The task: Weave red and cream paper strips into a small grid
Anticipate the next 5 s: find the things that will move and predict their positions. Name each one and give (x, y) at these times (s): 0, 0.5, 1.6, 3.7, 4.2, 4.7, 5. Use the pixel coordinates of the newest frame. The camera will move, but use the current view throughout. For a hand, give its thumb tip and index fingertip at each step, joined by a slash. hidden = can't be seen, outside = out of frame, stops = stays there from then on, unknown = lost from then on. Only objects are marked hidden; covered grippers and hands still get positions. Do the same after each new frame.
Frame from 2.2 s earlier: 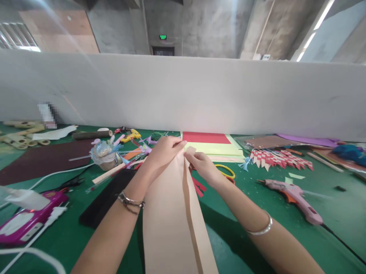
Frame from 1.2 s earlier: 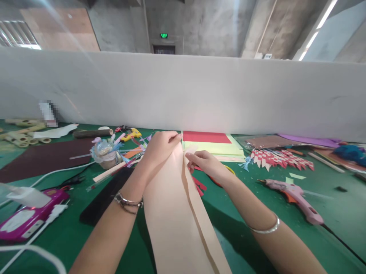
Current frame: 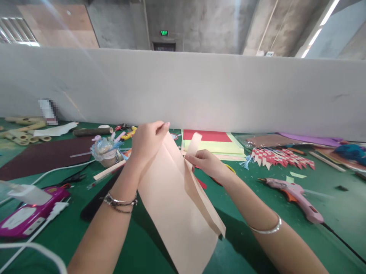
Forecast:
cream paper sheet: (174, 196) (174, 191) (161, 175) (157, 164) (157, 163) (156, 161) (153, 161)
long cream paper strip: (197, 186) (192, 174) (198, 159) hidden (202, 148) (203, 148) (206, 145)
left hand: (168, 125)/(159, 140) (163, 123)/(153, 136) (144, 113)/(131, 128) (118, 108)/(110, 125) (109, 108)/(101, 125) (107, 108)/(100, 125) (101, 109)/(94, 125)
right hand: (185, 156)/(189, 169) (181, 156)/(183, 169) (181, 165)/(184, 174) unknown

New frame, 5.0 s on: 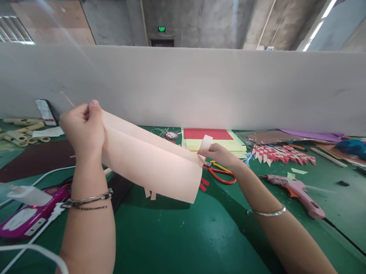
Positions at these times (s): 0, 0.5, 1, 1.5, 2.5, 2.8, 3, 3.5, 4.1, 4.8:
cream paper sheet: (152, 160) (152, 159) (149, 159) (147, 163) (190, 133) (216, 131) (202, 177) (207, 201) stops
long cream paper strip: (206, 143) (202, 145) (201, 147) (211, 143) (214, 148) (215, 150) stops
left hand: (97, 107)/(90, 124) (99, 108)/(93, 126) (96, 108)/(90, 125) (103, 95)/(108, 115) (226, 170)/(215, 144) (199, 169)/(206, 155) (191, 190)/(200, 186) (197, 231)/(194, 233) (195, 222)/(183, 230) (187, 224)/(179, 230)
right hand: (198, 152)/(200, 160) (196, 154)/(201, 163) (203, 150)/(208, 160) (219, 146)/(219, 138) (207, 137)/(211, 129) (211, 151)/(222, 151) (221, 185)/(228, 188) (215, 226)/(210, 231) (211, 217)/(210, 224) (205, 224)/(202, 229)

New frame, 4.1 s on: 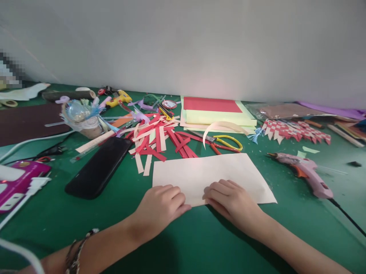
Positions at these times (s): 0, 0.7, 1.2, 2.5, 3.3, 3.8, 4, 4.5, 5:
cream paper sheet: (209, 179) (206, 178) (209, 178) (211, 178) (205, 180) (192, 187) (190, 186) stops
left hand: (191, 203)/(177, 208) (182, 204)/(173, 208) (177, 199)/(165, 208) (156, 203)/(168, 202) (185, 235)/(193, 209) (183, 208)/(178, 220) (183, 207)/(177, 217) (185, 206)/(178, 216) (190, 203)/(181, 214)
right hand: (209, 197)/(207, 202) (202, 204)/(198, 207) (196, 198)/(200, 204) (197, 198)/(199, 204) (219, 202)/(213, 206) (212, 210)/(208, 215) (222, 209)/(217, 214) (238, 203)/(236, 209) (232, 200)/(236, 207)

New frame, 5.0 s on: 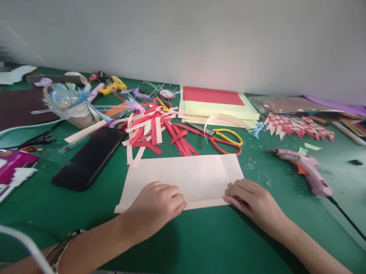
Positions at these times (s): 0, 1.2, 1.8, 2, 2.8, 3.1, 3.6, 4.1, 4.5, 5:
left hand: (184, 199)/(174, 209) (202, 229)/(219, 205) (211, 255)/(225, 205) (210, 255)/(225, 207) (184, 260)/(203, 209) (183, 260)/(203, 206) (185, 262)/(204, 209) (138, 265)/(164, 213) (132, 266)/(158, 213) (134, 262)/(158, 215)
right hand: (228, 197)/(232, 203) (236, 195)/(246, 204) (241, 194)/(246, 201) (241, 194)/(245, 201) (242, 197)/(235, 189) (202, 253)/(197, 207) (241, 239)/(237, 202) (242, 238)/(237, 202) (200, 271)/(191, 210) outside/(192, 214)

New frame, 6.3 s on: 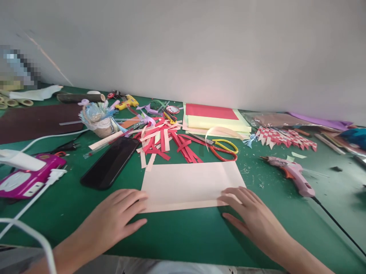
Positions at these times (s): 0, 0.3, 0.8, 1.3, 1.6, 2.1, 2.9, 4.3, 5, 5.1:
cream paper sheet: (193, 185) (194, 180) (207, 183) (190, 182) (205, 184) (207, 191) (201, 193) (190, 185) (207, 150) (176, 163)
left hand: (145, 221)/(150, 210) (188, 208)/(185, 205) (203, 187)/(190, 192) (179, 175)/(169, 182) (194, 173)/(186, 181) (182, 161)/(176, 171) (215, 164)/(200, 171) (207, 157)/(199, 164) (114, 125)/(114, 135) (134, 116)/(143, 123)
right hand: (228, 209)/(220, 203) (203, 201)/(199, 205) (218, 182)/(220, 194) (265, 164)/(260, 168) (222, 179)/(221, 187) (228, 168)/(226, 176) (234, 162)/(232, 169) (217, 163)/(220, 171) (271, 148)/(262, 154) (269, 145)/(257, 153)

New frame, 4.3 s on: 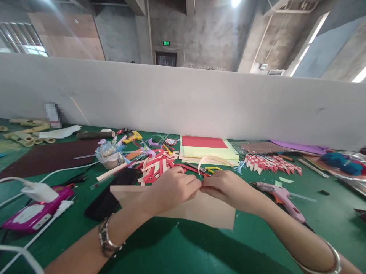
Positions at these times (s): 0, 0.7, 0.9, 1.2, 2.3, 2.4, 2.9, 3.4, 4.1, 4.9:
cream paper sheet: (183, 207) (196, 177) (172, 188) (185, 201) (170, 188) (174, 192) (180, 207) (177, 207) (187, 206) (191, 201)
left hand: (195, 182)/(191, 189) (130, 160)/(129, 168) (145, 154)/(150, 158) (179, 149)/(186, 151) (176, 146)/(175, 135) (175, 146)/(171, 132) (190, 145)/(186, 154) (187, 144)/(182, 153) (186, 144)/(179, 153) (183, 143)/(180, 152)
right hand: (202, 188)/(207, 195) (237, 175)/(234, 180) (232, 172)/(227, 179) (211, 157)/(207, 163) (204, 139)/(204, 144) (202, 139)/(202, 145) (192, 146)/(193, 152) (190, 148)/(194, 155) (189, 150)/(194, 160) (186, 155)/(197, 164)

